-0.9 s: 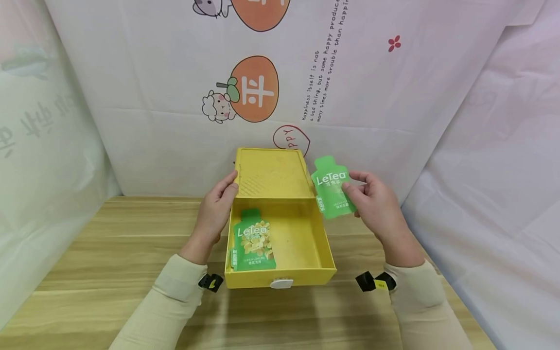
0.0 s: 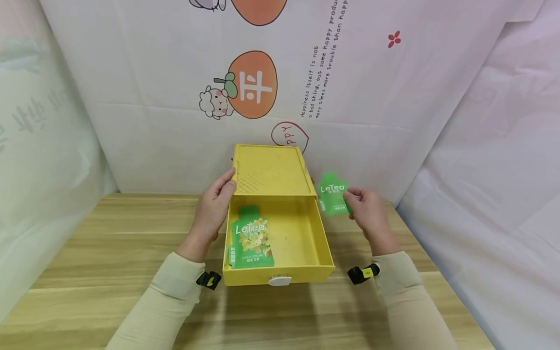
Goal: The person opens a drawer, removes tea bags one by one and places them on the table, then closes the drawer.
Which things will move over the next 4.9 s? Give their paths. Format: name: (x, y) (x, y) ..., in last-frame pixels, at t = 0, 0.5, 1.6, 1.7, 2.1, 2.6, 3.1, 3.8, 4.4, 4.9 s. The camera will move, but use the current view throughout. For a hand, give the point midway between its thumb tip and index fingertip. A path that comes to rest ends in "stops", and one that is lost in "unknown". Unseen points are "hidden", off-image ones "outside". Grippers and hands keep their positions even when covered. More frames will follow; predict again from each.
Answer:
plain green LeTea tea bag: (333, 195) (329, 205) (326, 222) stops
right hand: (351, 192) (344, 204) (338, 227) (338, 229) (337, 236) (337, 233) (338, 232) (337, 232) (340, 228) (344, 208)

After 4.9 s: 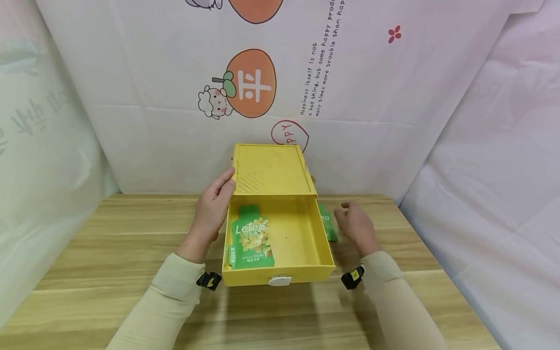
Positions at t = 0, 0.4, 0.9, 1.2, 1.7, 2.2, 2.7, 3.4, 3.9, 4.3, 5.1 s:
right hand: (345, 206) (343, 188) (333, 180) (321, 185) (295, 211) (280, 232) (271, 240) (266, 247) (266, 248) (264, 245) (275, 231)

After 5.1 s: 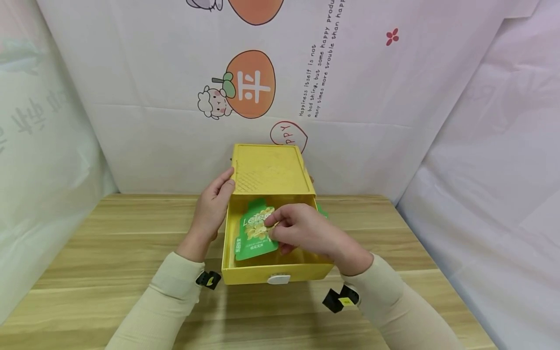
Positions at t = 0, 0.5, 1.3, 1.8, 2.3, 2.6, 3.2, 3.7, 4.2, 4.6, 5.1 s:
green tea bag with yellow flowers: (257, 231) (261, 232) (271, 230) (277, 221) (288, 203) (297, 192) (319, 179) (331, 179) (338, 187) (341, 198) (346, 211)
right hand: (274, 231) (279, 230) (292, 225) (298, 216) (310, 203) (320, 191) (338, 181) (349, 184) (355, 192) (359, 201) (363, 214)

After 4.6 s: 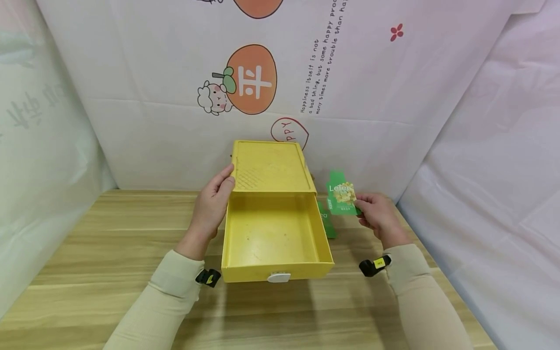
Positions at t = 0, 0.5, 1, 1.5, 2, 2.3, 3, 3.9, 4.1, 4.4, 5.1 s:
green tea bag with yellow flowers: (342, 195) (345, 209) (345, 215) (348, 220) stops
right hand: (360, 199) (363, 212) (364, 219) (368, 224) (365, 225) (365, 225) (365, 225) (366, 225) (366, 221) (365, 208) (346, 179)

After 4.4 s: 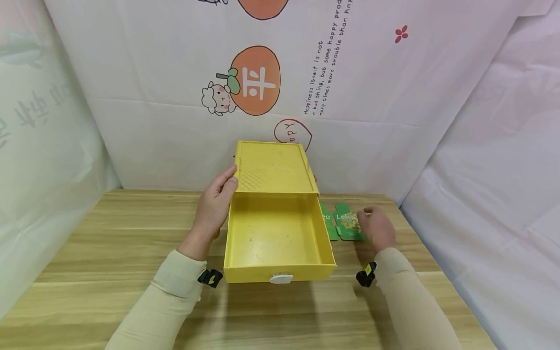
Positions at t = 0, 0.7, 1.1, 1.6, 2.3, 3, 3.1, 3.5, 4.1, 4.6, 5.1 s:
yellow drawer with white handle: (279, 238) (279, 238) (279, 238) (279, 238) (279, 238) (279, 238) (279, 238) (278, 238) (278, 229) (276, 217) (276, 213)
right hand: (368, 210) (349, 181) (325, 188) (298, 220) (279, 265) (282, 280) (284, 280) (286, 277) (285, 258) (283, 234) (281, 220)

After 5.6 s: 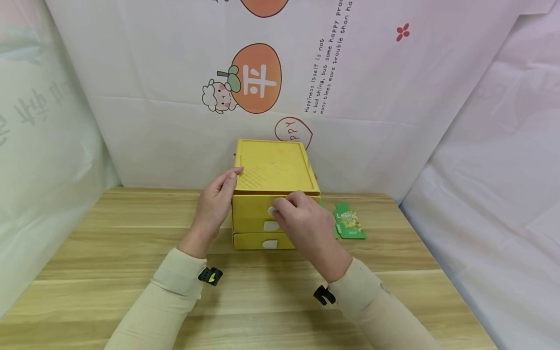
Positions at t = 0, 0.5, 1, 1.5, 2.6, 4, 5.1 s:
right hand: (280, 210) (279, 206) (279, 205) (279, 204) (279, 213) (276, 222) (278, 238)

